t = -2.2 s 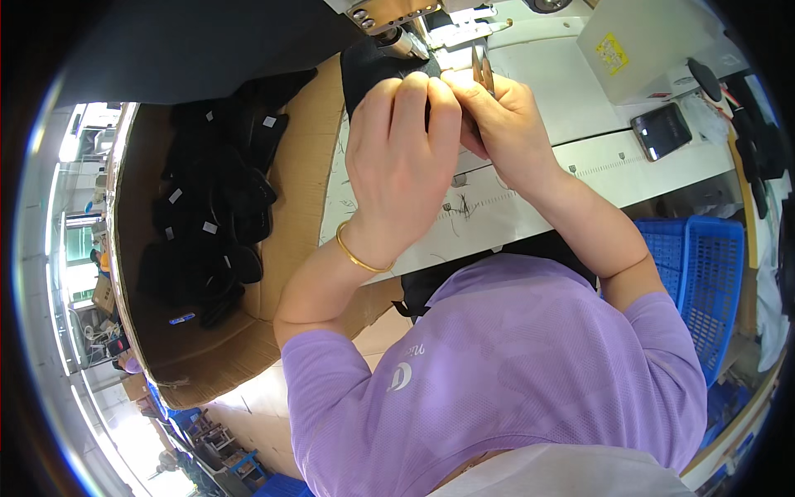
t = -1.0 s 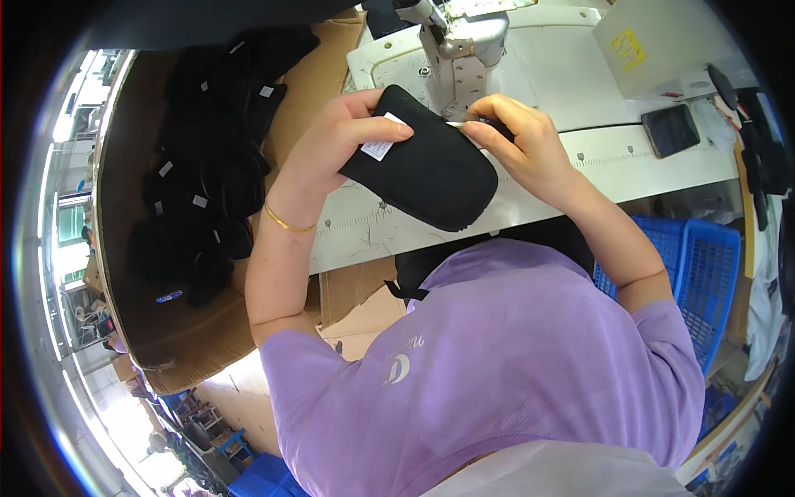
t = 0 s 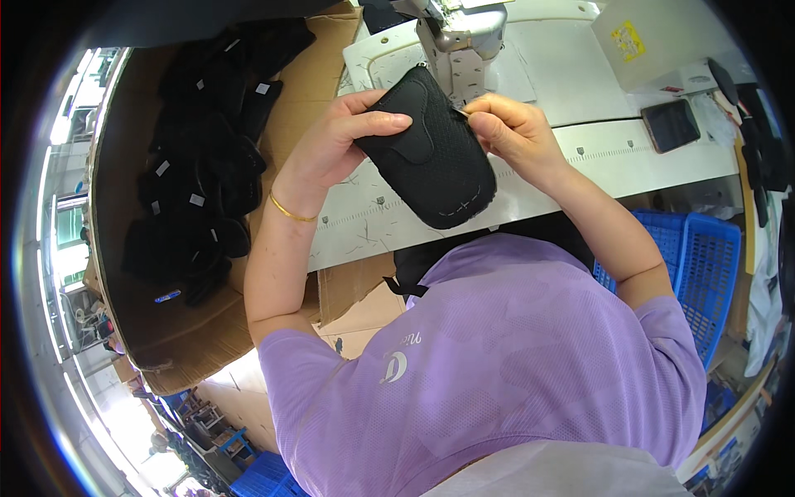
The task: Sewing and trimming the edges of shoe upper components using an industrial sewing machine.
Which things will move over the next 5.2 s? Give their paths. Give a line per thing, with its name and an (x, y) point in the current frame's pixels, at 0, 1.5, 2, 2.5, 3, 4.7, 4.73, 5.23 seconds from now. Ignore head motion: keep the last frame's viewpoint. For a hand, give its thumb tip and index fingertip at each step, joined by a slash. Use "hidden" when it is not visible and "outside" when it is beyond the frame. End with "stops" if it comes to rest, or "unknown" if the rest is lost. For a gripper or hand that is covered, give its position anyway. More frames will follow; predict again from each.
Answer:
metal thread snips: (465, 116) (542, 68) (488, 99) (495, 119) (506, 76) (493, 45) (494, 44) (500, 39)
black shoe tongue: hidden (306, 112) (413, 116) (433, 135) (414, 77) (399, 36) (400, 35) (407, 51)
left hand: (395, 116)/(415, 108) (309, 98)/(274, 85) (450, 173)/(465, 162) (417, 130)/(414, 116) (378, 16)/(398, 7) (416, 66)/(425, 34) (418, 64)/(426, 33) (444, 104)/(453, 77)
right hand: (474, 119)/(468, 136) (526, 72)/(529, 84) (463, 109)/(455, 112) (479, 126)/(481, 99) (471, 77)/(469, 96) (460, 47)/(447, 77) (461, 45)/(447, 76) (466, 41)/(471, 88)

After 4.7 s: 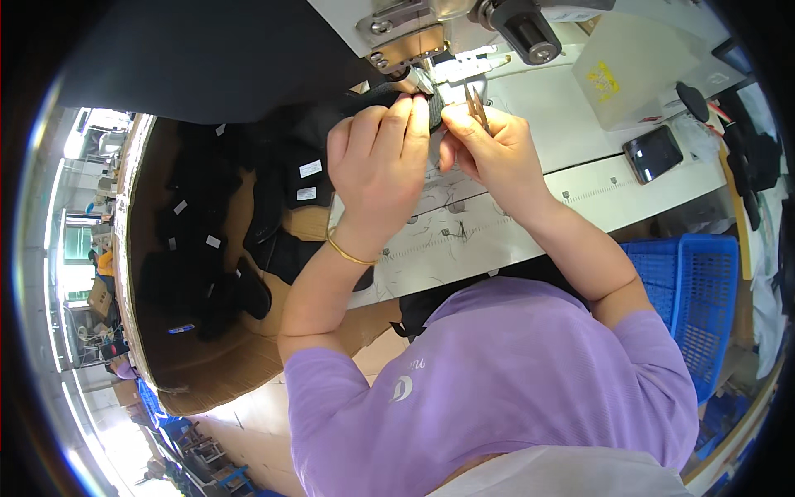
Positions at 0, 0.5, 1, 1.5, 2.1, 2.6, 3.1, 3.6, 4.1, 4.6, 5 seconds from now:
metal thread snips: (477, 109) (481, 105) (481, 104) (494, 129) (466, 181) (496, 182) (463, 184) (568, 72) (484, 174) (501, 179) (490, 166)
black shoe tongue: (397, 106) (403, 121) (387, 94) (415, 116) (422, 222) (431, 184) (429, 225) (539, 98) hidden hidden hidden
black shoe tongue: (329, 118) (329, 118) (329, 118) (329, 118) (329, 118) (329, 118) (329, 118) (332, 118) (402, 176) (425, 194) (406, 146)
left hand: (414, 131)/(419, 104) (436, 167)/(441, 145) (433, 131)/(432, 112) (414, 128)/(416, 100) (405, 192)/(421, 174) (401, 165)/(417, 164) (415, 188)/(430, 189) (336, 135)/(313, 118) (377, 177)/(398, 163) (402, 144)/(403, 110) (390, 91)/(399, 77)
right hand: (449, 113)/(438, 141) (452, 110)/(458, 151) (455, 105)/(455, 145) (468, 119)/(449, 144) (452, 186)/(466, 176) (471, 190)/(470, 194) (465, 184)/(461, 185) (541, 81)/(544, 88) (463, 177)/(455, 172) (470, 185)/(469, 185) (457, 161)/(458, 173)

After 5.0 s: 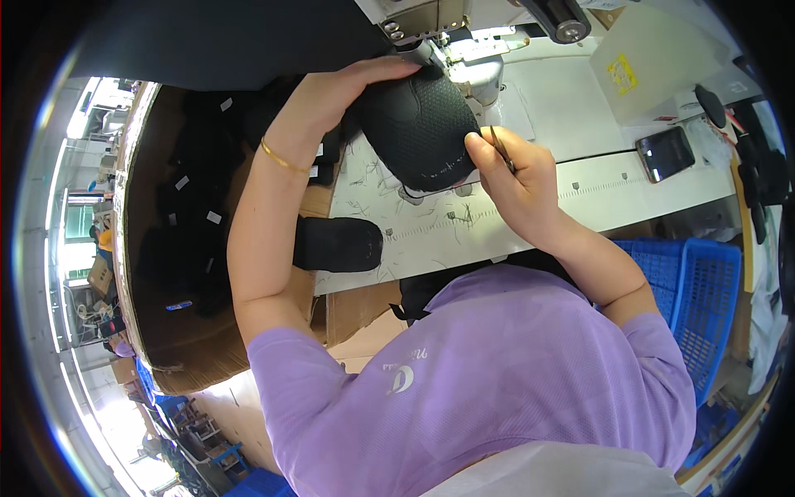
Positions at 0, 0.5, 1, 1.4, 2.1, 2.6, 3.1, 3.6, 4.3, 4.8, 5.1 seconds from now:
metal thread snips: (502, 150) (491, 141) (494, 151) (494, 144) (501, 187) (476, 183) (510, 158) (501, 209) (507, 128) (496, 127) (489, 103)
black shoe tongue: (416, 124) (414, 116) (418, 118) (416, 114) (409, 113) (403, 104) (407, 110) (408, 112) (417, 112) (423, 107) (421, 99)
left hand: (401, 68)/(412, 55) (394, 56)/(397, 47) (393, 64)/(399, 49) (397, 59)/(395, 49) (427, 170)/(427, 132) (442, 169)/(445, 130) (444, 153)/(459, 137) (406, 138)/(450, 128) (384, 143)/(370, 116) (425, 126)/(442, 111) (418, 111)/(436, 89)
right hand: (469, 143)/(468, 156) (461, 133)/(469, 169) (463, 139)/(472, 173) (463, 134)/(473, 172) (477, 160)/(458, 130) (472, 157)/(447, 128) (496, 123)/(469, 101) (486, 164)/(470, 143) (468, 132)/(481, 159) (462, 128)/(476, 162) (457, 104)/(460, 138)

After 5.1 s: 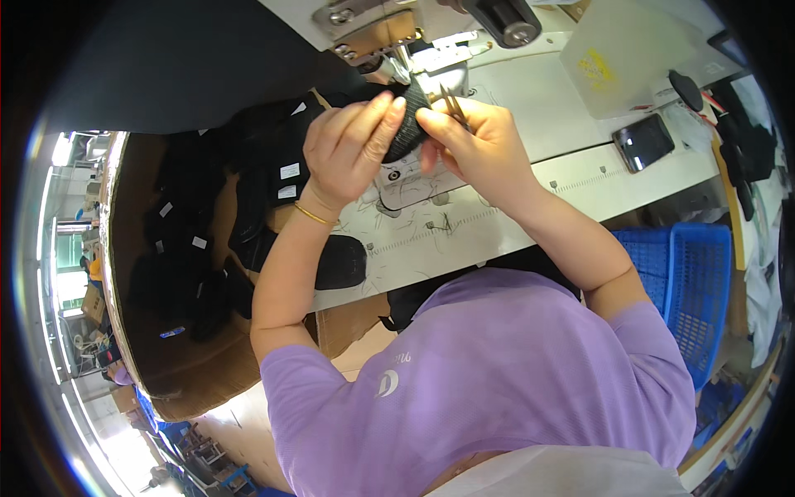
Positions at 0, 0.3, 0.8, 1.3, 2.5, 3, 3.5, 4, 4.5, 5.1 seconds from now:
metal thread snips: (456, 111) (453, 104) (467, 97) (470, 96) (483, 124) (444, 174) (459, 237) (440, 178) (524, 102) hidden
black shoe tongue: (385, 114) (385, 108) (368, 101) (377, 122) (398, 103) (398, 214) (398, 201) (415, 216) (519, 144) hidden
black shoe tongue: (330, 263) (330, 263) (330, 263) (330, 263) (330, 263) (330, 263) (330, 263) (330, 263) (330, 263) (341, 250)
left hand: (387, 124)/(402, 102) (379, 116)/(393, 88) (426, 126)/(408, 103) (416, 156)/(417, 143) (397, 115)/(399, 90) (379, 184)/(394, 170) (385, 175)/(407, 155) (396, 182)/(407, 183) (347, 262)/(340, 209) (335, 277)/(329, 229)
right hand: (423, 115)/(429, 149) (423, 105)/(420, 143) (433, 101)/(432, 137) (438, 101)/(441, 138) (453, 105)/(429, 129) (428, 183)/(442, 166) (450, 233)/(454, 200) (444, 173)/(436, 189) (511, 121)/(512, 124) (429, 57)/(431, 46)

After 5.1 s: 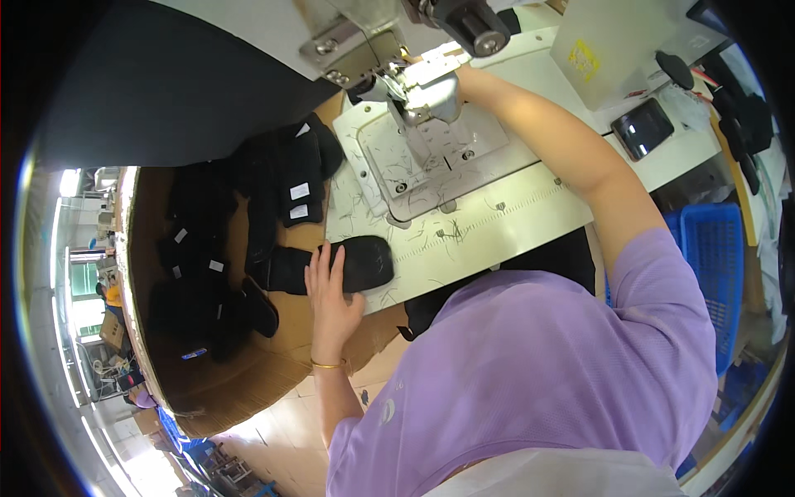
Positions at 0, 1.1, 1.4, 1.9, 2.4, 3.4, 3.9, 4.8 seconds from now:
metal thread snips: hidden hidden (495, 188) (473, 184) (464, 139) (451, 119) (455, 109) (467, 101)
black shoe tongue: (355, 265) (374, 233) (404, 201) (375, 171) (389, 146) (373, 135) (351, 125) (357, 118)
left hand: (351, 291)/(342, 245) (370, 251)/(370, 217) (394, 182)/(369, 144) (373, 124)/(381, 99) (370, 95)/(381, 89) (370, 134)/(387, 104) (403, 141)/(395, 114) (418, 141)/(415, 121)
right hand: (424, 67)/(424, 57) (480, 137)/(476, 155) (453, 192)/(449, 182) (430, 182)/(450, 187) (429, 146)/(455, 171) (416, 124)/(423, 156) (423, 116)/(424, 148) (432, 109)/(439, 148)

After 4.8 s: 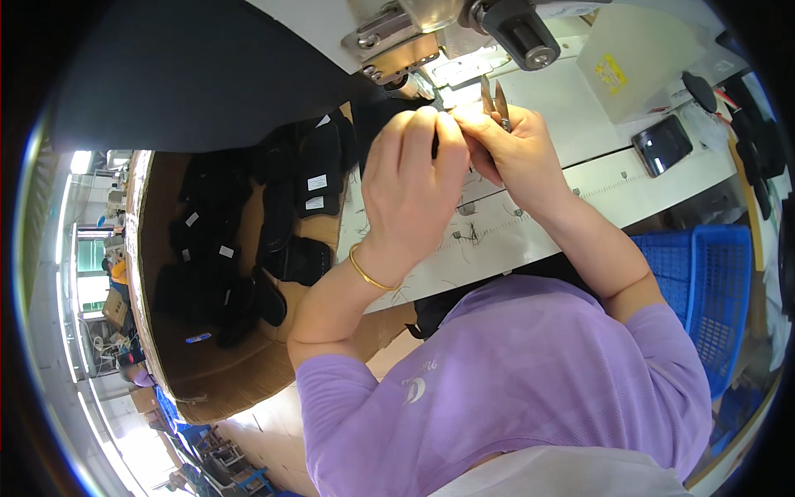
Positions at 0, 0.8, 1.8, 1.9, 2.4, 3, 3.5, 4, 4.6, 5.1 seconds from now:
metal thread snips: (497, 106) (492, 115) (499, 158) (495, 143) (492, 139) (493, 144) (484, 111) (485, 112) (484, 163) (449, 184)
black shoe tongue: (391, 114) (399, 138) (420, 178) (416, 169) (413, 167) (407, 155) (399, 134) (399, 128) (390, 183) (438, 223)
left hand: (445, 141)/(444, 122) (383, 133)/(381, 104) (407, 162)/(410, 133) (401, 150)/(407, 123) (399, 142)/(405, 121) (386, 132)/(396, 111) (369, 95)/(377, 86) (341, 135)/(329, 116) (370, 169)/(370, 159) (415, 204)/(420, 193)
right hand: (462, 111)/(466, 151) (465, 125)/(452, 146) (457, 169)/(463, 186) (456, 155)/(462, 176) (453, 146)/(461, 172) (456, 152)/(458, 180) (449, 118)/(455, 156) (454, 121)/(453, 149) (480, 166)/(473, 178) (458, 186)/(461, 174)

